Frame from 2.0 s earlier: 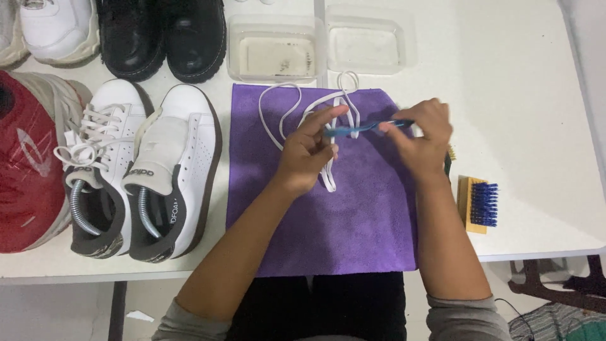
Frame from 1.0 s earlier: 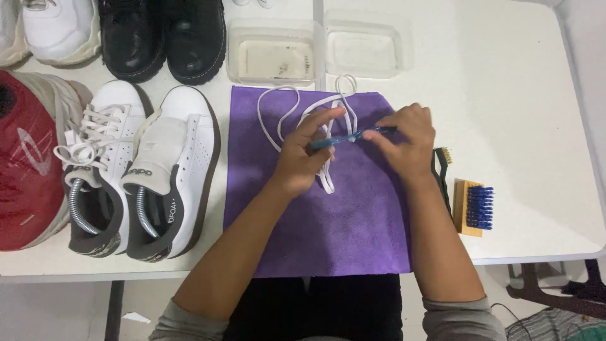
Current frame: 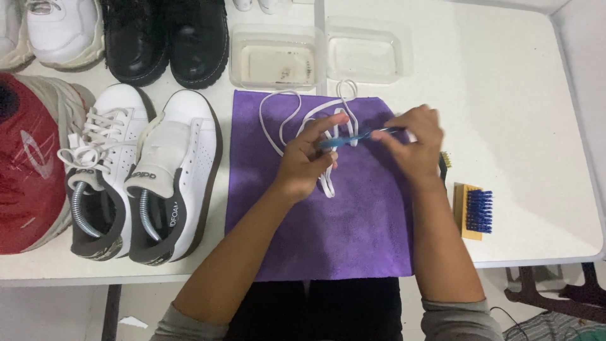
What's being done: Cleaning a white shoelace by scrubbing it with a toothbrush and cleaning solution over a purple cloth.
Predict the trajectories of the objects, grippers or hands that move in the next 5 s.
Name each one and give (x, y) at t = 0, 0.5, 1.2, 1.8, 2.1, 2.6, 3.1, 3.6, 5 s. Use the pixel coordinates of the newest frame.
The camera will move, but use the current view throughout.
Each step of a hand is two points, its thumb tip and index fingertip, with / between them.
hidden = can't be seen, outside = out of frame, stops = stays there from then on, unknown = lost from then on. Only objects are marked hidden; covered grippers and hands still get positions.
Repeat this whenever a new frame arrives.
left hand: (337, 156)/(343, 116) (339, 155)/(347, 115) (336, 155)/(341, 112) (336, 157)/(342, 114) (337, 156)/(343, 112) (335, 154)/(343, 118) (336, 155)/(341, 114) (334, 154)/(338, 109) (328, 152)/(330, 105)

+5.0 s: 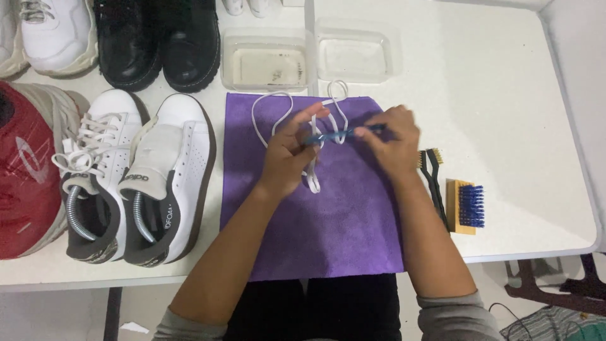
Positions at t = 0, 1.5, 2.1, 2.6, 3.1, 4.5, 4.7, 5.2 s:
blue toothbrush: (345, 134) (348, 131) (357, 120) (363, 118) (392, 105) (392, 138) (396, 144) (424, 139)
loose white shoelace: (314, 129) (312, 128) (309, 130) (310, 129) (321, 132) (333, 140) (338, 141) (344, 147)
left hand: (318, 151)/(318, 105) (314, 151)/(319, 104) (308, 149)/(309, 107) (310, 149)/(310, 101) (327, 163)/(322, 108) (341, 169)/(337, 108) (341, 167)/(341, 109) (340, 160)/(349, 131)
right hand: (349, 128)/(365, 124) (352, 129)/(370, 125) (362, 119)/(381, 116) (368, 115)/(379, 114) (402, 102)/(399, 111) (344, 162)/(339, 148) (332, 169)/(335, 158) (358, 134)/(361, 132)

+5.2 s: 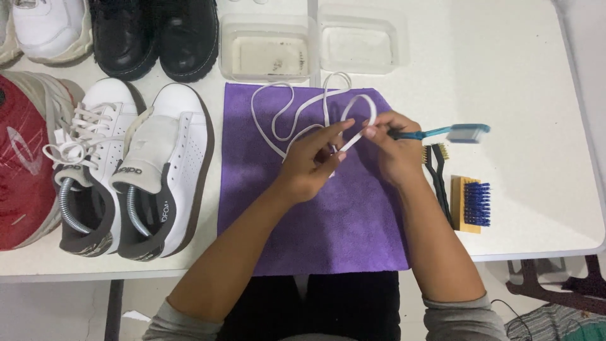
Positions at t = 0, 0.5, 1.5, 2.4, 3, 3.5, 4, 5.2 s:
blue toothbrush: (431, 134) (462, 128) (515, 127) (438, 138) (421, 129) (412, 112) (373, 119) (371, 87)
loose white shoelace: (347, 140) (342, 135) (336, 123) (346, 127) (355, 138) (347, 136) (324, 126) (316, 123)
left hand: (342, 155)/(352, 124) (327, 139)/(336, 134) (297, 134)/(301, 134) (344, 154)/(365, 130) (351, 165)/(363, 143) (347, 169)/(352, 121) (327, 153)/(327, 98) (318, 146)/(318, 96)
right hand: (362, 128)/(365, 125) (402, 105)/(398, 109) (461, 95)/(452, 96) (370, 123)/(370, 131) (358, 127)/(358, 134) (372, 121)/(361, 116) (376, 121)/(384, 118) (375, 92)/(393, 100)

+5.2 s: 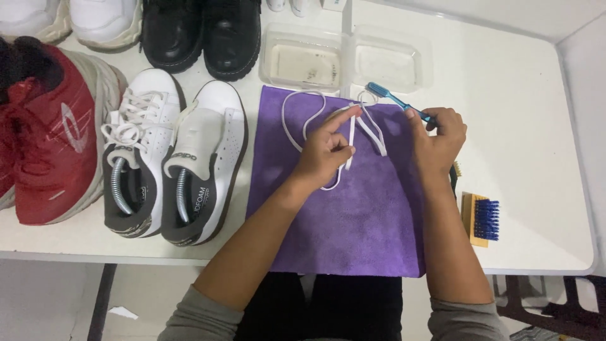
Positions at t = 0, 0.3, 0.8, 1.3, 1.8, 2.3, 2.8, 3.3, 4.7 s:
blue toothbrush: (401, 104) (373, 79) (348, 68) (361, 71) (383, 92) (404, 111) (380, 137) (391, 129) (385, 135)
left hand: (350, 153)/(356, 107) (349, 153)/(354, 107) (349, 151)/(358, 110) (349, 153)/(360, 117) (348, 153)/(358, 114) (348, 153)/(357, 112) (350, 154)/(362, 116) (351, 156)/(365, 113) (355, 158)/(368, 112)
right hand: (405, 109)/(420, 117) (376, 83)/(399, 84) (352, 69)/(375, 73) (369, 76)/(387, 79) (391, 94)/(409, 100) (408, 116)/(424, 120) (384, 137)/(401, 131) (397, 132)/(417, 128) (390, 136)/(408, 129)

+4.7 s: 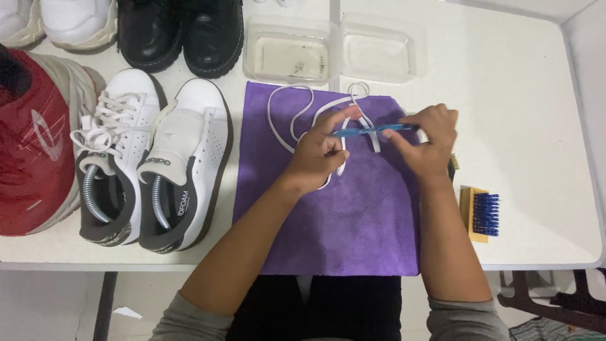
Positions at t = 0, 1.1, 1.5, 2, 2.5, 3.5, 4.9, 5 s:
blue toothbrush: (375, 130) (382, 127) (379, 131) (378, 133) (381, 127) (387, 123) (368, 142) (375, 137)
left hand: (343, 155)/(355, 106) (343, 149)/(354, 107) (343, 152)/(348, 110) (343, 147)/(347, 109) (343, 148)/(349, 106) (342, 152)/(353, 110) (350, 153)/(367, 109) (343, 154)/(360, 115)
right hand: (380, 130)/(399, 123) (386, 128)/(404, 121) (384, 129)/(403, 123) (383, 131)/(401, 124) (386, 128)/(404, 122) (391, 127)/(411, 121) (370, 144)/(388, 135) (380, 137)/(398, 129)

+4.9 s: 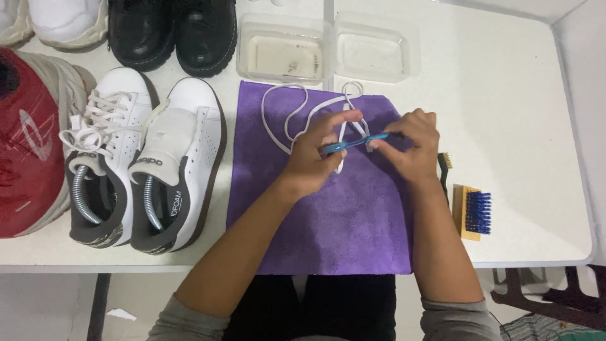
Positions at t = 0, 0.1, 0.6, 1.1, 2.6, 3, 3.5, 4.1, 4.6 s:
blue toothbrush: (363, 141) (370, 135) (371, 136) (377, 129) (408, 115) (370, 136) (393, 111) (387, 134) (393, 131)
loose white shoelace: (341, 132) (339, 129) (344, 131) (338, 130) (330, 129) (341, 128) (342, 129) (350, 129) (357, 126)
left hand: (345, 152)/(362, 108) (338, 153)/(354, 114) (346, 154)/(361, 112) (338, 152)/(349, 108) (337, 148)/(331, 93) (345, 158)/(338, 97) (341, 156)/(341, 99) (346, 153)/(350, 101) (355, 150)/(356, 149)
right hand: (365, 143)/(383, 134) (375, 135)/(393, 128) (374, 137)/(391, 129) (385, 129)/(405, 124) (413, 117)/(421, 122) (374, 137)/(393, 130) (400, 116)/(383, 124) (342, 146)/(343, 143) (354, 137)/(352, 137)

